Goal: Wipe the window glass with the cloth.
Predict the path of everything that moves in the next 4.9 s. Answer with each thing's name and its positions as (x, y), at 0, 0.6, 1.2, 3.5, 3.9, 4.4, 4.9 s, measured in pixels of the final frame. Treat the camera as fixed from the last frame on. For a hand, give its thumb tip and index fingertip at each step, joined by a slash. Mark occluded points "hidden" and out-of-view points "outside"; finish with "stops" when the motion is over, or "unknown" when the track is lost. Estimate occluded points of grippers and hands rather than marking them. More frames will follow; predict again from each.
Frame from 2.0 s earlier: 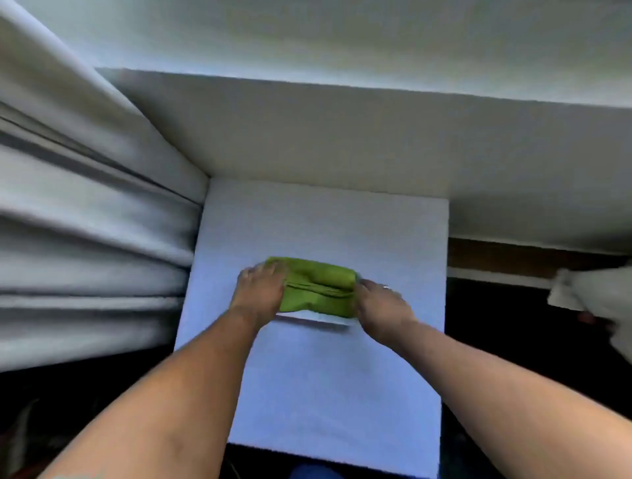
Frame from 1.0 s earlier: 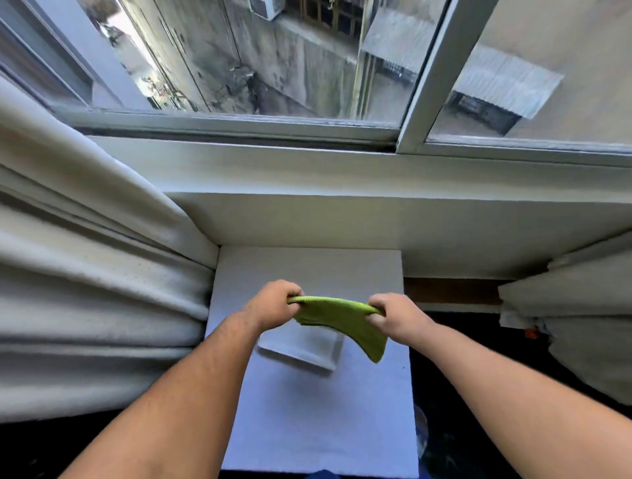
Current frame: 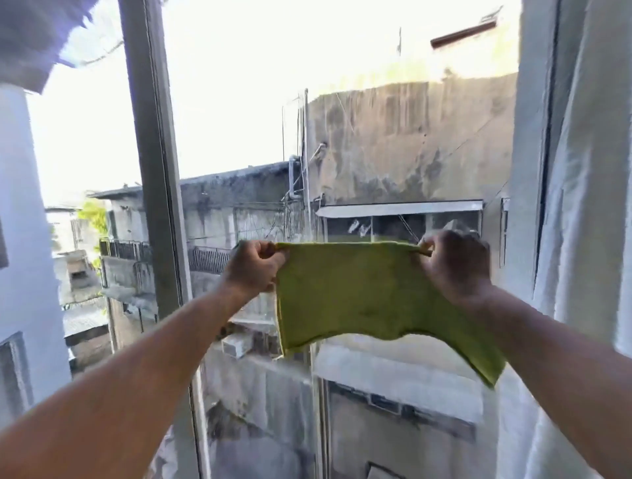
green cloth: (370, 294) (385, 263) (335, 272) (402, 226) (348, 229) (341, 239) (316, 259)
left hand: (285, 253)/(283, 261) (304, 239)/(296, 194) (290, 219)/(289, 178) (275, 193)/(266, 155) (277, 195)/(269, 156) (299, 193)/(295, 188) (291, 190)/(287, 186)
right hand: (417, 251)/(422, 250) (355, 252)/(399, 228) (321, 262)/(321, 230) (366, 220)/(379, 195) (303, 232)/(322, 199) (313, 241)/(313, 199) (352, 274)/(359, 275)

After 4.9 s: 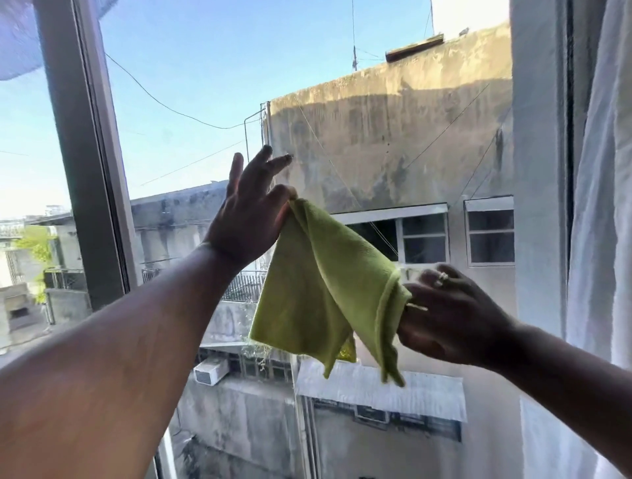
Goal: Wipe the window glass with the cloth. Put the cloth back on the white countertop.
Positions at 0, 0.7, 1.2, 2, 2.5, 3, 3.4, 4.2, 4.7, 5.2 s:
green cloth: (329, 288) (301, 290) (313, 281) (352, 300) (282, 343) (314, 289) (441, 250) (479, 193) (317, 367) (296, 397)
left hand: (285, 200)/(279, 195) (278, 202)/(284, 182) (241, 203)/(240, 162) (241, 204)/(242, 163) (241, 204)/(240, 162) (239, 203)/(241, 160) (243, 204)/(242, 161) (242, 203)/(241, 161) (245, 271)/(236, 239) (223, 402)/(225, 396)
right hand: (386, 307)/(393, 308) (285, 293)/(289, 246) (287, 292)/(278, 236) (330, 303)/(307, 267) (272, 368)/(232, 331) (293, 283)/(297, 236) (427, 248)/(429, 201) (458, 202)/(463, 150) (288, 398)/(251, 378) (298, 392)/(323, 353)

